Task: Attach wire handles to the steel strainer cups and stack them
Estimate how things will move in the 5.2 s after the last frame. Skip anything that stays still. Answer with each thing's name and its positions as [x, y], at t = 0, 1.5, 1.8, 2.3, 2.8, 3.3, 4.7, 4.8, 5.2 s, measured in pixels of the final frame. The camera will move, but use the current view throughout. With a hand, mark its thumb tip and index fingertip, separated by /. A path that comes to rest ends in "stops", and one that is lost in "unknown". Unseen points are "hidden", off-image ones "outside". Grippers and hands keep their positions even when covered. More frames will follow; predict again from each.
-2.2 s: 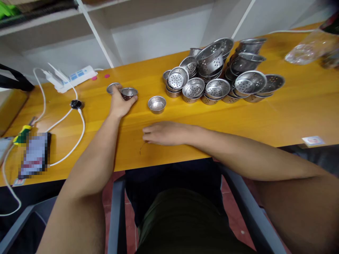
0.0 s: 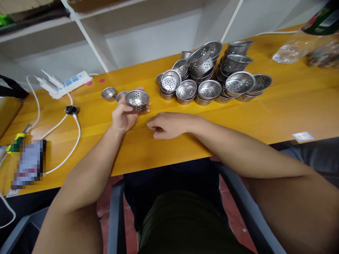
steel strainer cup: [137, 99] [146, 103] [148, 105] [147, 106] [145, 106] [145, 106] [143, 105] [143, 105] [144, 102]
thin wire handle: [150, 128] [156, 95] [155, 96] [152, 102] [152, 106] [151, 108] [150, 108] [150, 108] [150, 101]
left hand: [134, 107]/[144, 94] [156, 116]/[147, 96] [156, 119]/[148, 97] [157, 114]/[150, 101] [156, 120]/[147, 99] [158, 119]/[147, 100] [155, 118]/[145, 98] [155, 118]/[145, 98] [154, 113]/[144, 93]
right hand: [155, 134]/[158, 134] [151, 97]/[151, 97] [153, 99]/[150, 98] [149, 101]/[150, 103] [150, 111]/[150, 107] [151, 118]/[153, 110] [149, 117]/[152, 109] [149, 117]/[152, 109] [147, 109]/[149, 99]

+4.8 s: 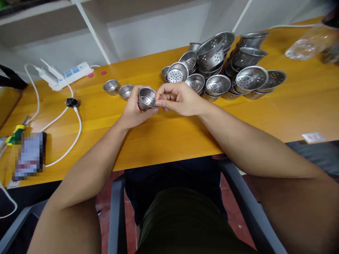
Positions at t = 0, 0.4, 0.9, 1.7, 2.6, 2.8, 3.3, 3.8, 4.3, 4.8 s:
steel strainer cup: [147, 98] [147, 95] [148, 95] [148, 77] stops
steel strainer cup: [177, 73] [177, 73] [177, 73] [177, 73] [177, 73] [176, 74] [163, 77] [154, 100] [154, 101] [99, 77]
thin wire handle: [155, 102] [155, 94] hidden hidden hidden hidden hidden hidden hidden hidden
left hand: [159, 113]/[149, 92] [158, 107]/[147, 86] [158, 108]/[144, 89] [146, 113]/[148, 110] [139, 104]/[136, 103] [143, 103]/[139, 101] [159, 108]/[142, 72] [164, 114]/[156, 87] [165, 112]/[157, 91] [115, 80]/[102, 72]
right hand: [153, 111]/[156, 103] [152, 103]/[153, 92] [154, 108]/[152, 103] [155, 112]/[155, 110] [160, 88]/[160, 82] [170, 73]/[174, 62] [160, 83]/[157, 68] [153, 94]/[147, 90] [152, 95]/[148, 96] [154, 99]/[152, 100]

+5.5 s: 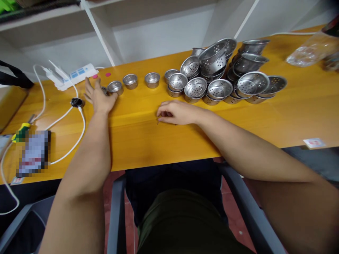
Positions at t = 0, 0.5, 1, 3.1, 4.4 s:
steel strainer cup: [115, 87] [118, 76] [161, 100] [98, 87] [100, 89]
steel strainer cup: [130, 81] [130, 81] [130, 81] [130, 81] [155, 99]
left hand: [117, 87]/[113, 88] [127, 87]/[118, 83] [167, 113]/[158, 84] [108, 87]/[102, 84] [163, 116]/[153, 86]
right hand: [159, 120]/[158, 120] [155, 110]/[155, 110] [157, 101]/[161, 96] [162, 117]/[162, 118] [157, 105]/[150, 100]

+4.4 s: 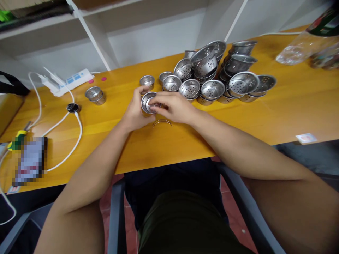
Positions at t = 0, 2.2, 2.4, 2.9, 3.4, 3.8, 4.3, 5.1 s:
steel strainer cup: [149, 103] [89, 90] stops
steel strainer cup: [147, 83] [141, 90] [140, 97] [149, 104] [148, 111] [149, 110] [145, 107] [129, 94]
thin wire handle: hidden hidden hidden hidden hidden [147, 103] [143, 100] [157, 88]
left hand: [159, 118]/[148, 90] [141, 104]/[124, 79] [151, 111]/[140, 89] [156, 117]/[151, 97] [157, 125]/[154, 105] [158, 123]/[156, 109] [154, 122]/[153, 105] [139, 103]/[125, 85]
right hand: [152, 108]/[146, 103] [145, 93]/[140, 96] [141, 104]/[140, 107] [150, 98]/[143, 92] [144, 105]/[136, 106] [143, 101]/[141, 103] [142, 98]/[138, 99] [149, 87]/[147, 87]

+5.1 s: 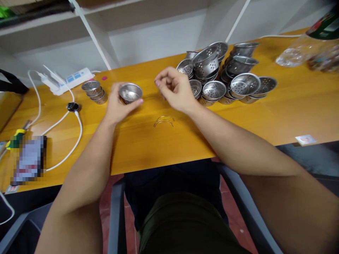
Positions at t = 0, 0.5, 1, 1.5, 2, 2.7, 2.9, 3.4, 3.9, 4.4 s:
steel strainer cup: [130, 93] [86, 82] [87, 82] stops
steel strainer cup: [174, 82] [174, 82] [171, 82] [159, 78] [146, 96] [150, 103] [134, 96] [121, 92] [119, 94] [119, 94]
steel strainer cup: hidden [172, 91] [172, 91] [172, 91] [172, 91] [170, 89] [169, 89] [167, 88] [151, 100] [150, 97]
thin wire handle: [159, 87] [158, 116] [158, 115] [158, 115] [158, 115] [158, 115] [158, 115] [158, 115] hidden hidden
left hand: [140, 102]/[126, 85] [97, 81]/[76, 76] unknown
right hand: [152, 86]/[149, 87] [155, 112]/[155, 114] [157, 94]/[157, 91] [159, 90]/[157, 92] [148, 107]/[146, 105] [149, 91]/[143, 91] [154, 80]/[151, 78] [162, 101]/[158, 99] [148, 104]/[148, 106] [143, 99]/[150, 103]

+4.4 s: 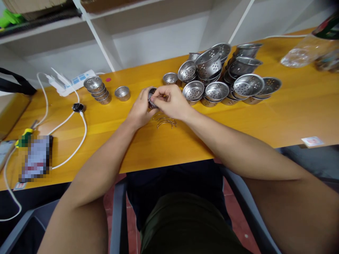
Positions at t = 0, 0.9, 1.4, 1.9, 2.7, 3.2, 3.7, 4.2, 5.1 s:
steel strainer cup: [153, 98] [119, 87] [120, 89] stops
steel strainer cup: [170, 79] [170, 78] [159, 91] [147, 96] [149, 102] [153, 101] [125, 84] [123, 84] [119, 83]
steel strainer cup: [193, 91] [193, 91] [193, 91] [193, 91] [193, 91] [193, 91] [193, 91] [188, 94] [154, 94]
thin wire handle: hidden hidden hidden hidden [154, 98] [155, 95] [162, 94] [170, 106] [170, 106]
left hand: [156, 109]/[154, 88] [131, 90]/[121, 80] [151, 103]/[139, 79] [157, 109]/[149, 88] [160, 118]/[151, 95] [164, 115]/[153, 93] [140, 92]/[121, 75] unknown
right hand: [146, 100]/[153, 103] [161, 95]/[161, 79] [157, 93]/[153, 94] [153, 104]/[147, 105] [149, 100]/[146, 96] [152, 88]/[148, 91] [153, 86]/[152, 85] [184, 99]/[183, 99] [153, 100]/[158, 103]

